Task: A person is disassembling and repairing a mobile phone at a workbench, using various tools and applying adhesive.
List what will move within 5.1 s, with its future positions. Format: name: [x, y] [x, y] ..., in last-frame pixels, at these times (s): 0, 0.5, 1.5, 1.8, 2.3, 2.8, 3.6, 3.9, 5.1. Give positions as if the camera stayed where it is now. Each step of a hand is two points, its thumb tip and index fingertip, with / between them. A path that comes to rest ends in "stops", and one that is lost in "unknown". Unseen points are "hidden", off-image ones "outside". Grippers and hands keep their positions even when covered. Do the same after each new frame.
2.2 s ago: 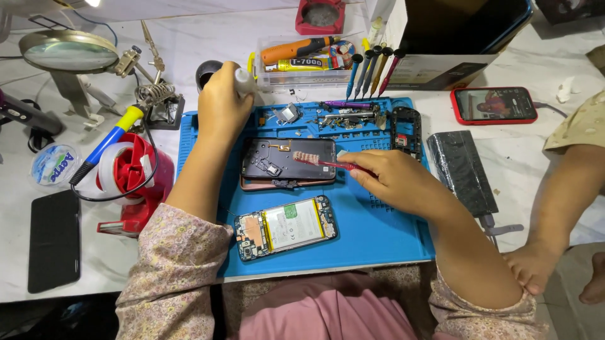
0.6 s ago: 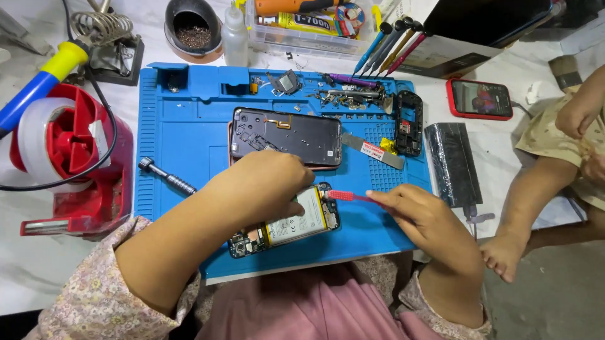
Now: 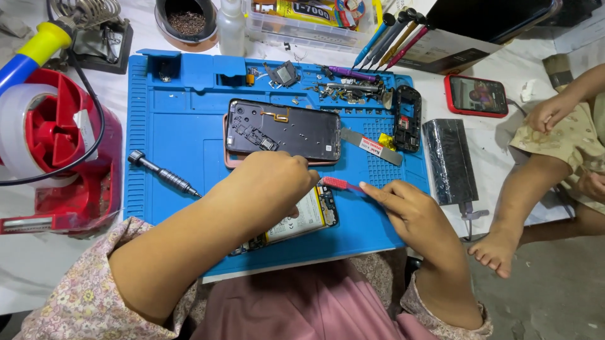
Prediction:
red toothbrush: [360, 190] [368, 203] [369, 207] [364, 202] [370, 210] [370, 207] [368, 214] [375, 208] [352, 192]
left hand: [294, 212]/[297, 187] [297, 215]/[306, 184] [293, 213]/[309, 187] [296, 212]/[312, 189] [296, 207]/[315, 190] [295, 206]/[317, 192] [272, 203]/[312, 194] [281, 201]/[311, 195] [284, 195]/[299, 198]
right hand: [388, 200]/[361, 185] [398, 213]/[370, 198] [400, 221]/[371, 205] [396, 218]/[366, 201] [406, 226]/[376, 209] [406, 227]/[375, 206] [400, 236]/[371, 208] [406, 229]/[380, 203] [382, 206]/[354, 187]

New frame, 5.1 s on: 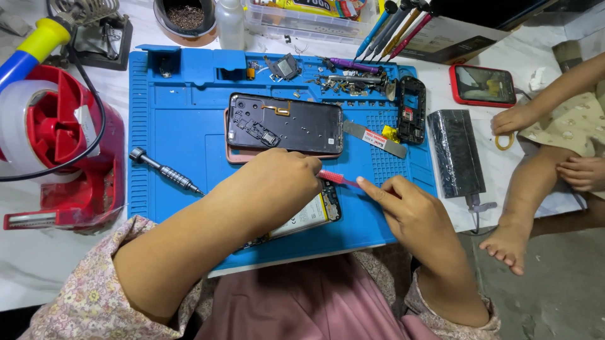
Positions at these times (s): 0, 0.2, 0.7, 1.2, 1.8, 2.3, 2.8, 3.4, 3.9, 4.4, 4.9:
red toothbrush: [356, 185] [359, 193] [360, 182] [364, 187] [372, 177] [365, 205] [357, 186] [358, 196] [368, 209] [371, 216] [364, 206]
left hand: [287, 188]/[302, 191] [288, 189]/[302, 193] [288, 188]/[301, 192] [286, 190]/[300, 192] [284, 188]/[296, 193] [285, 189]/[298, 192] [283, 191]/[298, 192] [286, 192]/[300, 193] [274, 190]/[295, 201] [281, 191]/[295, 203] [278, 193]/[297, 202]
right hand: [387, 198]/[358, 180] [390, 205]/[360, 190] [388, 196]/[362, 179] [393, 200]/[366, 186] [397, 193]/[373, 175] [395, 212]/[367, 200] [386, 197]/[359, 183] [386, 202]/[359, 191] [409, 221]/[370, 204] [409, 222]/[373, 209] [395, 214]/[364, 201]

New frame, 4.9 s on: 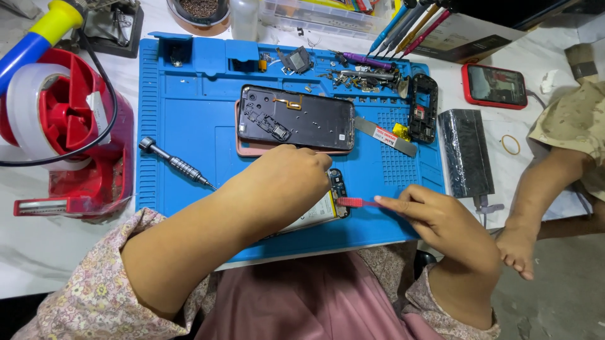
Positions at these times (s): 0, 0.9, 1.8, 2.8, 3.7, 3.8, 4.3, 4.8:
red toothbrush: [375, 204] [378, 224] [370, 175] [373, 191] [396, 181] [397, 182] [412, 173] [431, 175]
opened phone with exposed battery: [300, 213] [300, 214] [301, 214] [301, 213] [314, 212] [318, 212] [313, 213] [355, 183]
left hand: [290, 188]/[308, 198] [290, 186]/[304, 201] [297, 188]/[309, 192] [297, 188]/[311, 190] [314, 227]/[353, 162] [314, 228]/[359, 162] [335, 210]/[353, 163] [372, 192]/[381, 166]
right hand: [406, 213]/[375, 199] [415, 224]/[378, 219] [397, 188]/[372, 171] [401, 200]/[375, 186] [414, 196]/[396, 176] [416, 196]/[399, 178] [429, 193]/[416, 172] [441, 195]/[439, 172]

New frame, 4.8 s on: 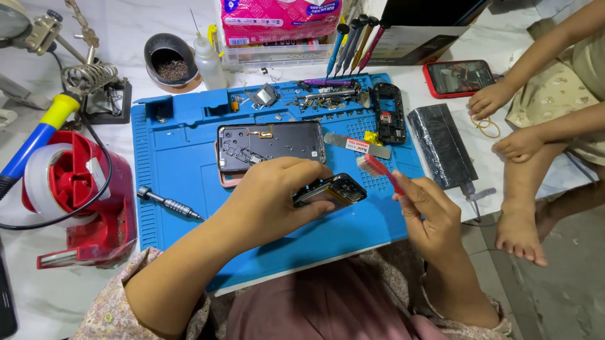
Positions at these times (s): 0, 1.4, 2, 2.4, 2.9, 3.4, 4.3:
red toothbrush: [389, 177] [388, 176] [382, 191] [380, 184] [355, 138] [320, 116] [334, 129]
opened phone with exposed battery: [310, 196] [312, 208] [309, 196] [298, 194] [280, 230] stops
pink tissue pack: [281, 19] [281, 19] [281, 19] [281, 19] [281, 19] [281, 19] outside
left hand: [327, 201]/[329, 177] [332, 216]/[329, 195] [327, 207]/[327, 181] [313, 188]/[313, 166] [308, 211]/[309, 196] [296, 200]/[303, 190] [317, 189]/[303, 192]
right hand: [403, 193]/[394, 172] [399, 191]/[392, 173] [389, 202]/[380, 187] [389, 198]/[378, 182] [377, 152]/[363, 133] [322, 121]/[302, 90] outside

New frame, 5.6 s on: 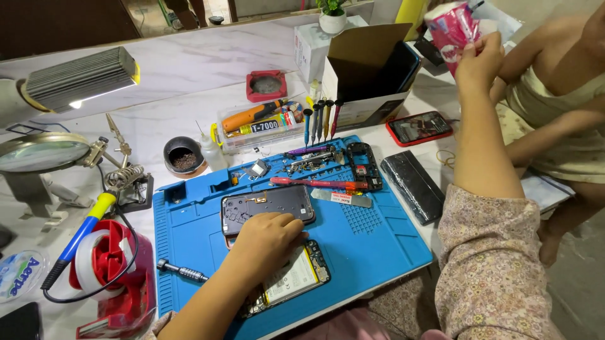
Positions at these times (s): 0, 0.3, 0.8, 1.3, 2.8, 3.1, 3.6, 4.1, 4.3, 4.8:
pink tissue pack: [456, 36] [453, 59] [444, 79] [430, 85] stops
left hand: [307, 231]/[293, 238] [306, 232]/[292, 237] [305, 231]/[291, 237] [301, 228]/[291, 233] [291, 227]/[292, 224] [290, 227]/[293, 224] [297, 226]/[287, 231] [288, 224]/[289, 221] stops
right hand: [476, 47]/[477, 50] [443, 62]/[445, 62] [446, 106]/[449, 91] [409, 81]/[420, 71] [300, 181]/[299, 178] [301, 182]/[299, 179] [304, 185]/[301, 182] [300, 188]/[299, 185] stops

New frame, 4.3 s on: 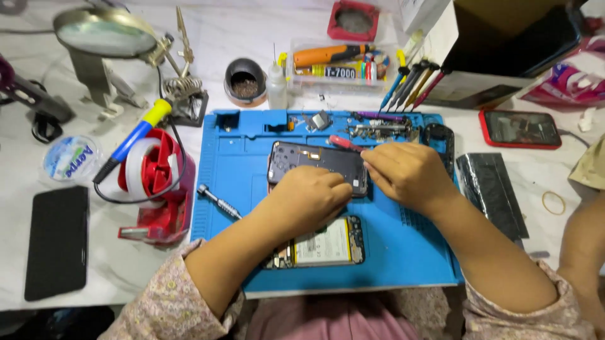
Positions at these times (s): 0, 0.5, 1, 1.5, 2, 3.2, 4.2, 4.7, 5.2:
opened phone with exposed battery: [315, 243] [315, 243] [315, 243] [315, 243] [315, 243] [333, 248] stops
smartphone in red case: [520, 129] [520, 129] [520, 129] [520, 129] [520, 129] [520, 129] [517, 128] [534, 145] outside
left hand: [344, 196]/[344, 196] [342, 194]/[341, 196] [343, 195]/[342, 195] [341, 190]/[337, 192] [341, 179]/[335, 189] [334, 268]/[365, 213] [335, 269]/[369, 215] [333, 269]/[365, 216] [334, 271]/[362, 219]
right hand: [367, 164]/[364, 157] [366, 164]/[361, 158] [366, 164]/[362, 159] [369, 166]/[362, 160] [371, 164]/[369, 165] [370, 158]/[370, 153] [547, 152]/[528, 107] [550, 157]/[562, 130] outside

